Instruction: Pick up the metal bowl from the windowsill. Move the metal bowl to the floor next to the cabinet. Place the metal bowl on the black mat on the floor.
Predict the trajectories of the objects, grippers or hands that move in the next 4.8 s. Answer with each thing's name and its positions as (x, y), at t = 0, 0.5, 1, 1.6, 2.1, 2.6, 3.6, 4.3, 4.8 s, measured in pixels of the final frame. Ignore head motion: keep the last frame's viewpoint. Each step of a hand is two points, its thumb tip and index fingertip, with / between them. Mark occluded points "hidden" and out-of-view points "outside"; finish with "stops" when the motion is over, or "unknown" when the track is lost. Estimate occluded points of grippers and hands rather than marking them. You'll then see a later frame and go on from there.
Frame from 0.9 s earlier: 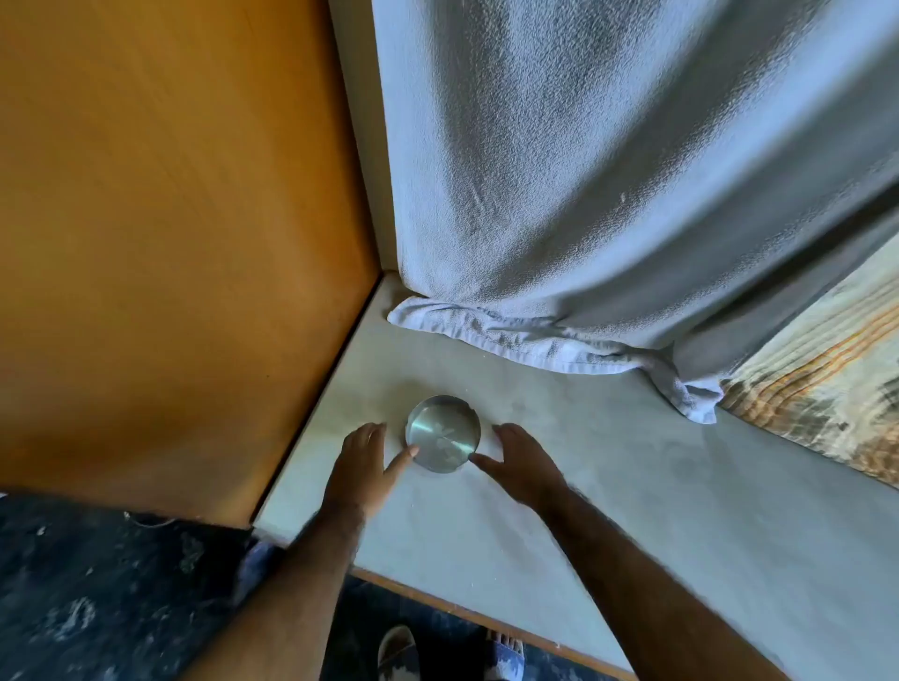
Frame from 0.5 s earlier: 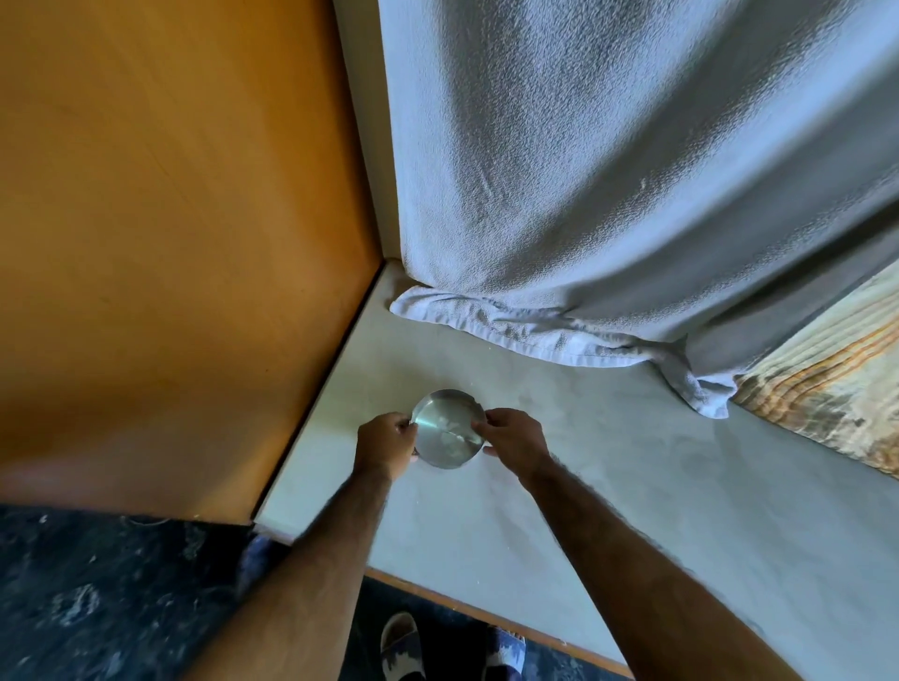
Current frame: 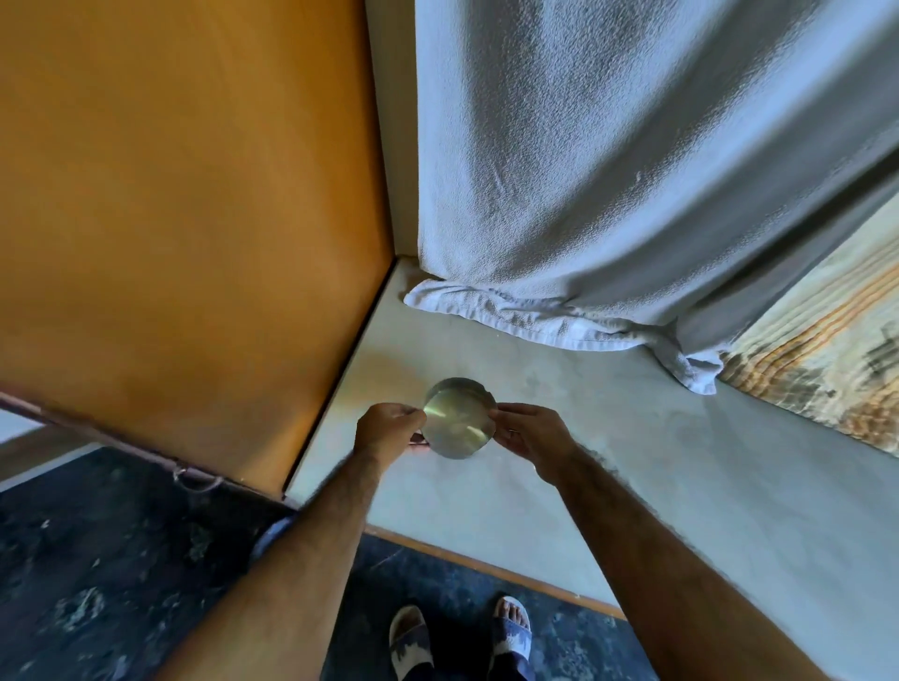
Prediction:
round metal bowl: (458, 418) (410, 509) (253, 654) (176, 648) (228, 591) (235, 581) (266, 547) (266, 576) (270, 573)
left hand: (423, 423)/(423, 421) (366, 515)/(373, 518) (198, 680)/(219, 672) (121, 665)/(143, 670) (193, 606)/(201, 586) (207, 610)/(206, 600) (241, 544)/(240, 552) (247, 569)/(247, 583) (249, 572)/(251, 585)
right hand: (492, 416)/(490, 412) (450, 503)/(447, 497) (301, 629)/(296, 628) (216, 627)/(219, 629) (255, 576)/(252, 576) (261, 567)/(261, 559) (285, 532)/(300, 536) (287, 566)/(285, 572) (283, 562)/(288, 558)

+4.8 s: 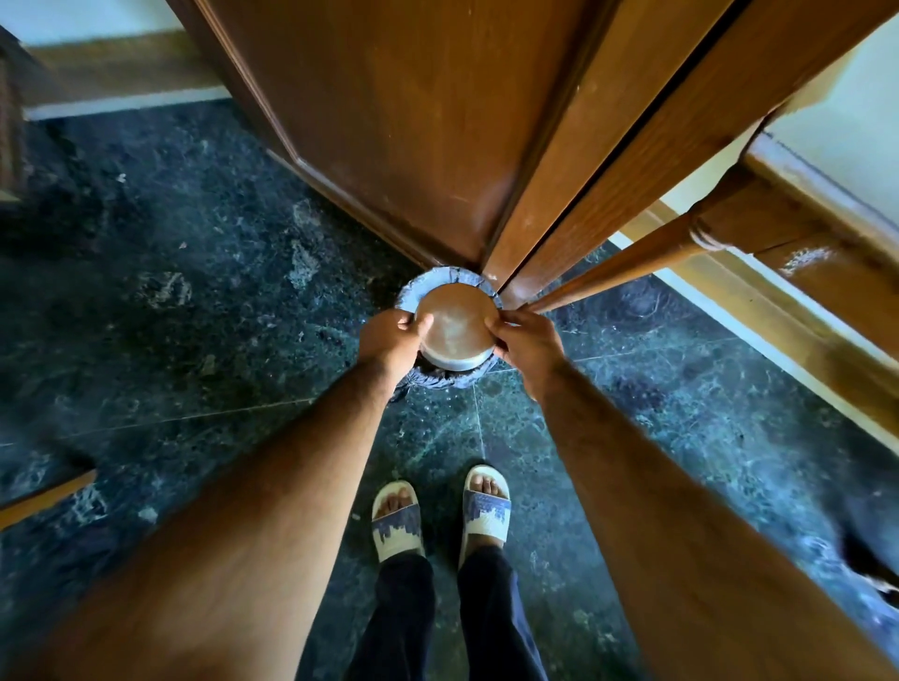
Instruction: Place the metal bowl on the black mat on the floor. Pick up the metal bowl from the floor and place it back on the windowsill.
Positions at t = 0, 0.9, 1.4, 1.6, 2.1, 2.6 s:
round metal bowl: (457, 326) (454, 330) (434, 319) (447, 304) outside outside
left hand: (432, 312)/(424, 332) (400, 350)/(400, 318) (361, 339)/(362, 314) (354, 319)/(357, 291) outside outside
right hand: (481, 318)/(483, 316) (491, 330)/(493, 317) (491, 306)/(504, 295) (521, 295)/(535, 284) outside outside

